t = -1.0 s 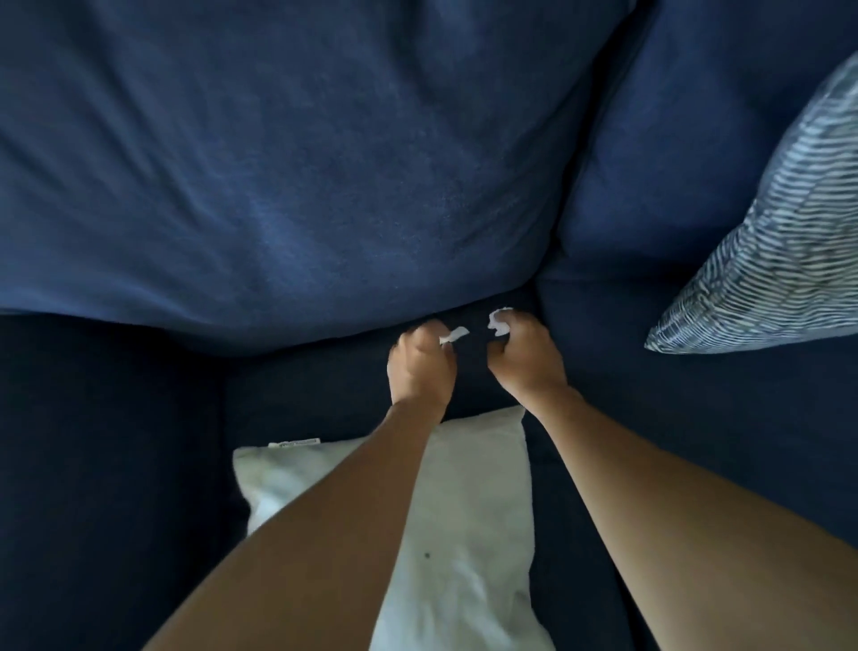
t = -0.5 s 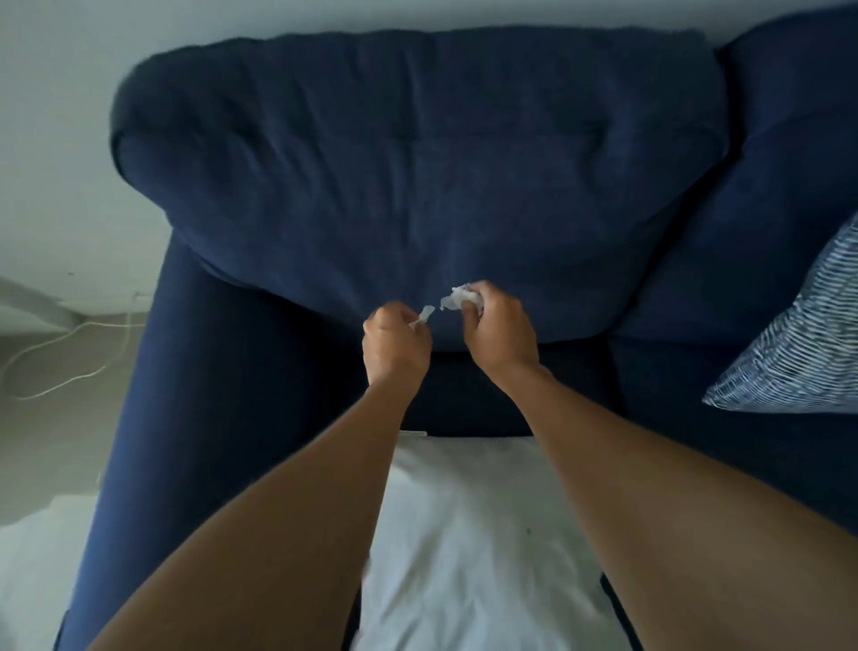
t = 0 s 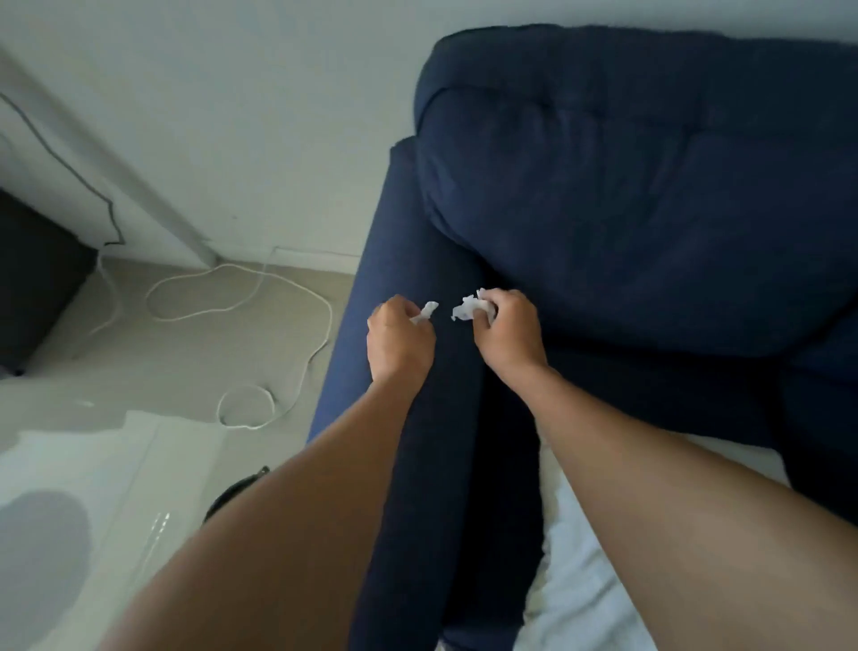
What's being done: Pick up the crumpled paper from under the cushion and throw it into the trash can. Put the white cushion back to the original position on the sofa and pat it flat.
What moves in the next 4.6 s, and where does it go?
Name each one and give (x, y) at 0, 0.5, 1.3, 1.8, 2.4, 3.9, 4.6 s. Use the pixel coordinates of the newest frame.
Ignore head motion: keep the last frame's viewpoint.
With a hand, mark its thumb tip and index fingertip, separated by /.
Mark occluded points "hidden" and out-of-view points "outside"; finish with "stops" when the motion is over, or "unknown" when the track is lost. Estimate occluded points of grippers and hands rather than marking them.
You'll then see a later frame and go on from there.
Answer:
small white paper scrap: (425, 311) (184, 440) hidden hidden hidden hidden hidden
crumpled white paper: (472, 309) (222, 423) (201, 556) hidden hidden hidden hidden
white cushion: (630, 570) (630, 570) (630, 570) (630, 570) (630, 570) (665, 351) (647, 371)
left hand: (413, 316)/(421, 321) (180, 457)/(186, 453) (170, 501)/(175, 508) (424, 375)/(408, 366) (636, 441)/(601, 419) (693, 330)/(634, 276) (688, 297)/(662, 276)
right hand: (483, 308)/(480, 293) (237, 416)/(238, 408) (225, 464)/(233, 441) (463, 381)/(477, 353) (718, 472)/(723, 444) (825, 356)/(850, 326) (762, 304)/(763, 295)

